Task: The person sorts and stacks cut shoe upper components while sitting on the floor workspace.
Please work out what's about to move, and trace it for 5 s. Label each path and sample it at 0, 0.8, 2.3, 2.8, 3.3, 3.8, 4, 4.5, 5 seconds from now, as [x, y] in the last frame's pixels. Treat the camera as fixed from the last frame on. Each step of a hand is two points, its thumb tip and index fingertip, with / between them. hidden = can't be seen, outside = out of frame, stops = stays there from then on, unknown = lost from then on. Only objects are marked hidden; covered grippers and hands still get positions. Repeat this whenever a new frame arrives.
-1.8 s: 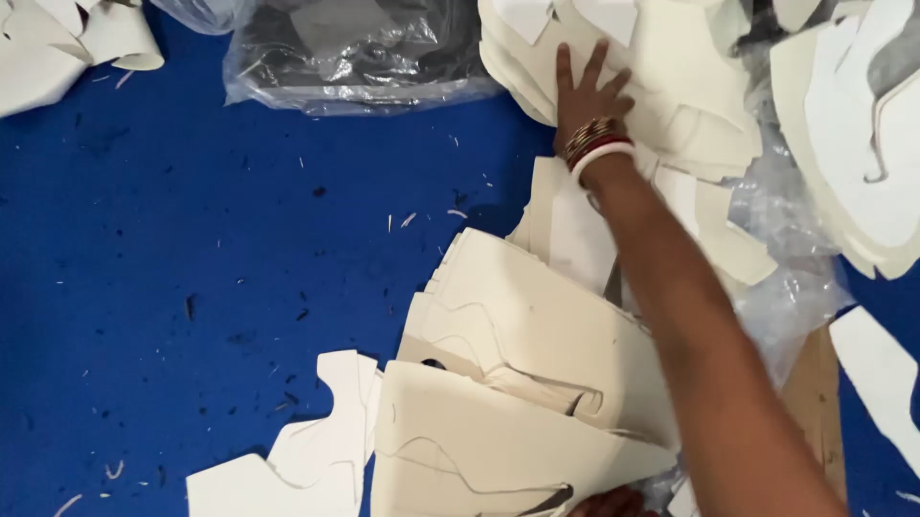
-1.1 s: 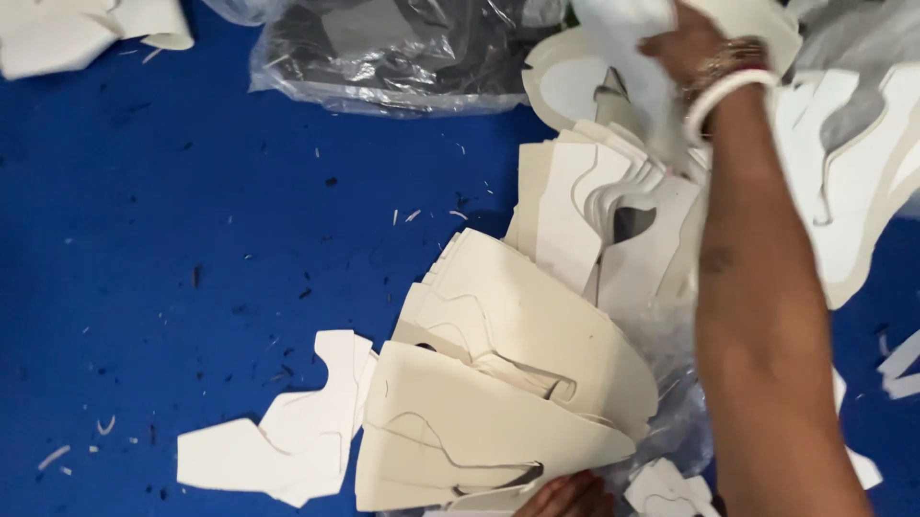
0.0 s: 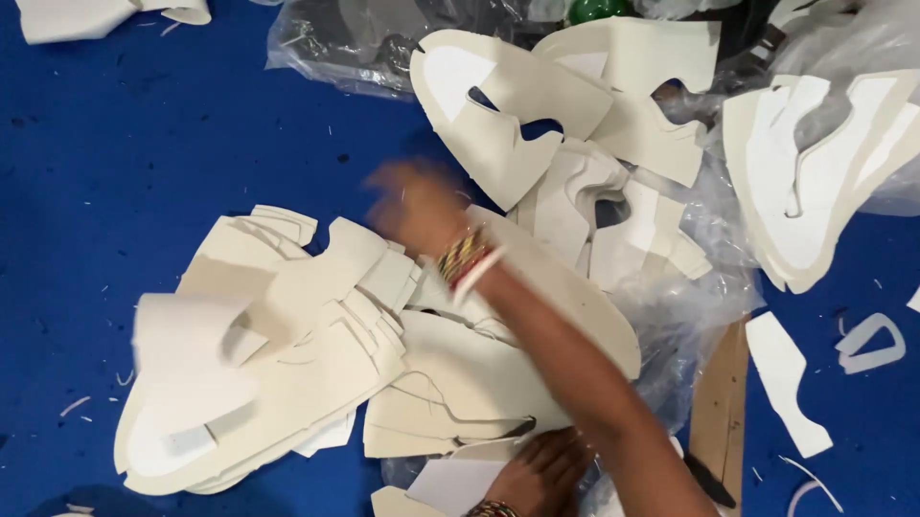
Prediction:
small bunch of cream shoe uppers: [632, 86] [628, 34] [373, 344] [336, 304] [343, 287] outside stops
cream shoe upper with white toe patch: hidden hidden hidden hidden [380, 298] outside outside outside outside
left hand: [565, 487]/[582, 458] [561, 466]/[574, 439] [592, 449]/[620, 409] outside outside outside outside outside outside
right hand: [377, 213]/[372, 186] [589, 78]/[614, 18] [370, 238]/[392, 220] [360, 375]/[369, 290] [388, 340]/[383, 289] outside outside outside/[248, 494] [335, 498]/[322, 486]

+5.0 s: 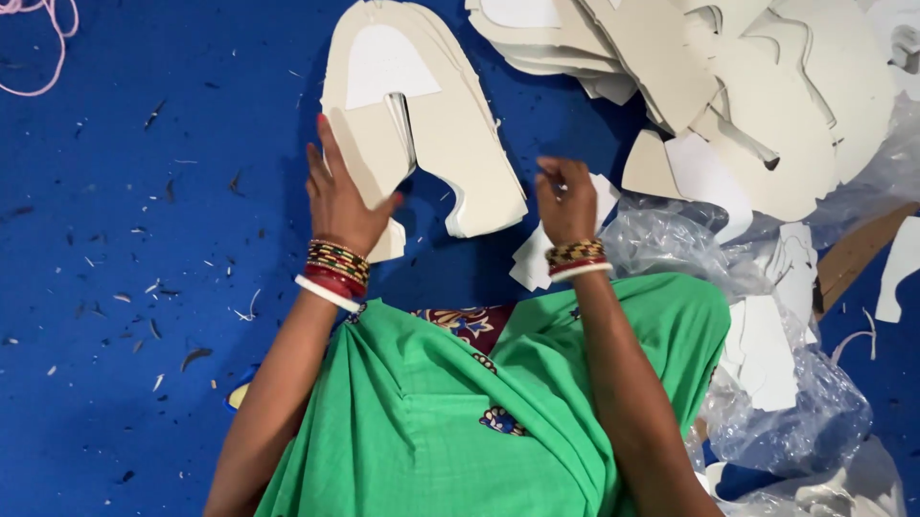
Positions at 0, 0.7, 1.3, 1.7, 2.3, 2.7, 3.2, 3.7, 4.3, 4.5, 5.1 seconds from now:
cream shoe upper with white toe patch: [410, 115] [390, 107] stops
white curved lining piece: [543, 247] [548, 233] [506, 259] [419, 227] [273, 182] [386, 178] [447, 139] [414, 128] stops
white curved lining piece: hidden [539, 240] [514, 265] [522, 299] [576, 181] [524, 153] stops
left hand: [405, 208]/[318, 122] [374, 177]/[286, 111] [492, 264]/[499, 235] [375, 208]/[386, 205] [210, 176]/[226, 158] [337, 163]/[349, 146] [354, 113]/[370, 80] [352, 117]/[367, 65] [352, 126]/[373, 73] stops
right hand: [540, 177]/[542, 160] [564, 220]/[584, 172] [546, 265]/[523, 227] [549, 308]/[529, 281] [616, 151]/[616, 128] [438, 239]/[456, 153] [460, 133]/[454, 125] [428, 125]/[441, 98] [421, 131]/[436, 96] stops

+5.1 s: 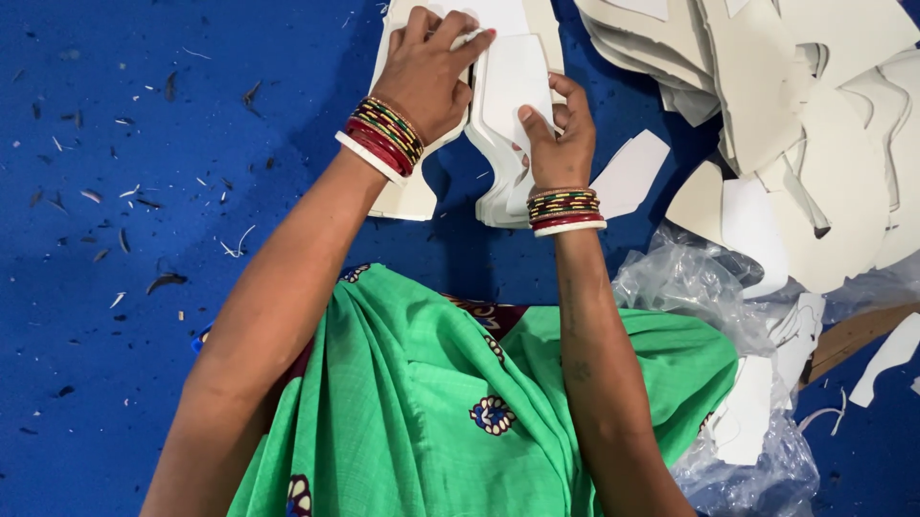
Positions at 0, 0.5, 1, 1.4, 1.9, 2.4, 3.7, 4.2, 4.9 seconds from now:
white curved lining piece: [513, 101] [513, 96] [517, 95] [516, 92] [519, 115] [534, 122] [633, 159] stops
white curved lining piece: [628, 175] [628, 175] [628, 175] [628, 175] [628, 175] [628, 175] [648, 233] [654, 239] [646, 223]
left hand: [455, 83]/[493, 31] [456, 85]/[494, 32] [474, 98]/[493, 15] [475, 99]/[498, 30] [483, 103]/[498, 39] [490, 106]/[506, 45] [423, 139]/[429, 98] [364, 203]/[360, 164] [373, 205]/[371, 169]
right hand: [524, 107]/[548, 75] [522, 106]/[549, 75] [523, 103]/[547, 76] [524, 99]/[546, 75] [532, 187]/[571, 117] [534, 200]/[539, 172] [656, 233]/[662, 218] [737, 185]/[749, 175] [655, 217]/[666, 204]

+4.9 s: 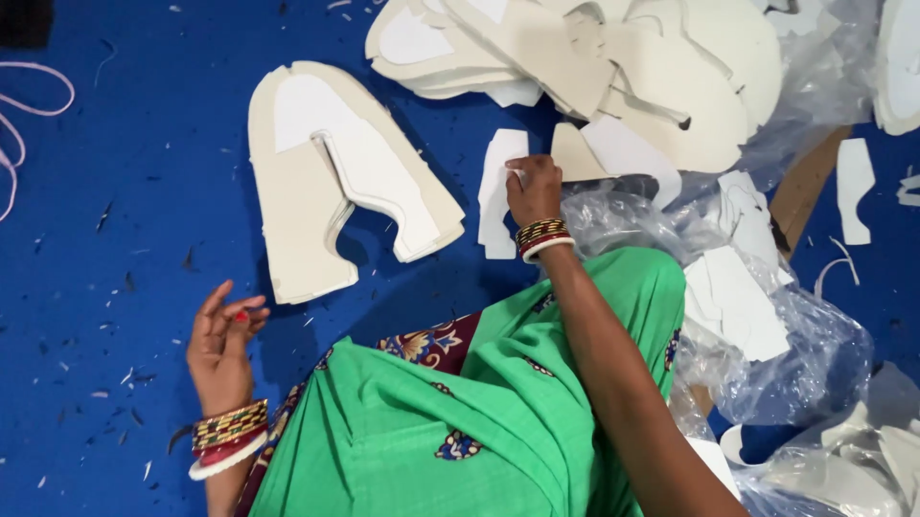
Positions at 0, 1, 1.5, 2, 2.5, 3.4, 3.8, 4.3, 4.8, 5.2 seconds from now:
small bunch of cream shoe uppers: [546, 40] outside [509, 37] stops
white curved lining piece: [500, 187] [515, 171] stops
white curved lining piece: hidden hidden [324, 222] [290, 270] [193, 291] [323, 170] stops
bunch of white curved lining pieces: hidden hidden [433, 247] [446, 214] [608, 192] [636, 190] stops
left hand: [242, 313]/[228, 285] [274, 295]/[265, 266] [446, 315]/[402, 219] [301, 278]/[311, 258] [210, 313]/[204, 278] [320, 186]/[301, 136] [320, 179]/[303, 131] [321, 179]/[303, 132] [323, 179]/[304, 134] [328, 175]/[272, 122]
right hand: [513, 175]/[513, 160] [670, 52]/[662, 45] [488, 249]/[487, 232] [518, 222]/[517, 208] [660, 208]/[677, 200] [383, 166]/[375, 121] [385, 171]/[376, 123] [382, 177]/[374, 126] [391, 163]/[374, 127] [343, 157]/[320, 107]

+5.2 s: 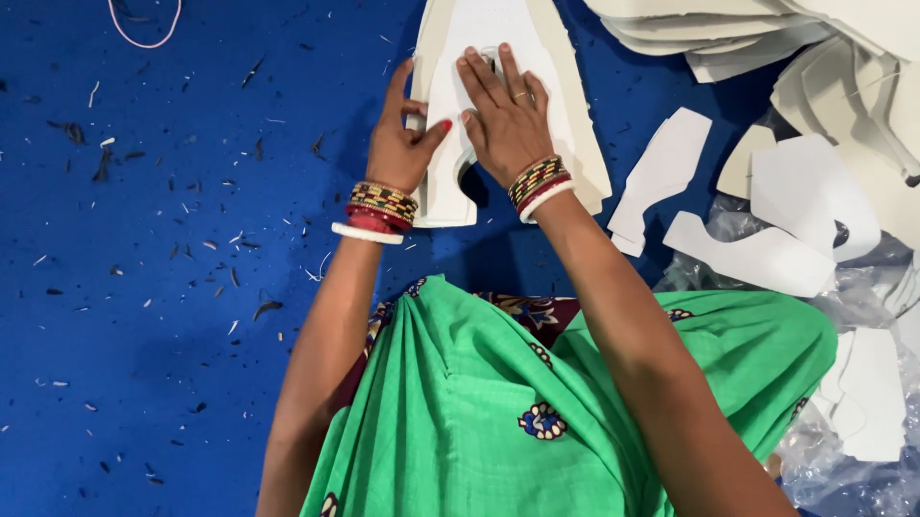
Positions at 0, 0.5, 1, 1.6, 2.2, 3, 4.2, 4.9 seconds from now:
cream shoe upper with white toe patch: hidden hidden hidden hidden outside outside [524, 85] [490, 70]
white curved lining piece: [661, 172] [661, 172] [661, 172] [661, 172] [661, 172] [661, 172] [661, 172] [688, 126]
left hand: [447, 130]/[409, 64] [434, 207]/[423, 161] [432, 202]/[427, 178] [440, 202]/[425, 155] [495, 179]/[473, 118] [458, 121]/[456, 85] [467, 128]/[447, 80] [486, 156]/[391, 79]
right hand: [468, 116]/[462, 58] [470, 111]/[464, 56] [468, 108]/[463, 52] [467, 108]/[455, 57] [549, 91]/[532, 76] outside [601, 113]/[620, 76] [638, 155]/[679, 131]

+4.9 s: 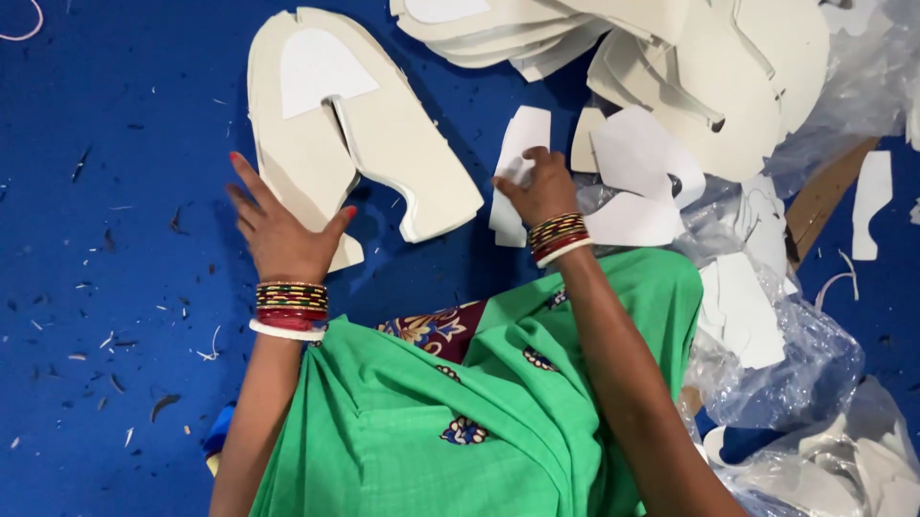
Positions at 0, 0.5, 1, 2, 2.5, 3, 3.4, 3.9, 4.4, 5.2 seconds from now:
white curved lining piece: [519, 161] [529, 161] [518, 183] [495, 204] [661, 86] [479, 192] [447, 186] [366, 163] [351, 157] [343, 155]
white curved lining piece: hidden hidden [515, 229] [496, 250] [509, 224] [453, 241] stops
left hand: [350, 214]/[228, 162] [410, 225]/[371, 183] [489, 298]/[504, 256] [492, 306]/[498, 279] [509, 305]/[501, 259] [479, 304]/[488, 277] [319, 185]/[303, 138] [304, 166]/[299, 110] [307, 163]/[309, 108] [311, 159]/[316, 108]
right hand: [499, 183]/[530, 156] [497, 208]/[529, 166] [528, 195]/[523, 176] [503, 231]/[507, 219] [675, 118]/[685, 105] [535, 201]/[513, 163] [474, 219]/[473, 205] [404, 169]/[403, 147] [402, 164]/[406, 145] [394, 161]/[397, 141]

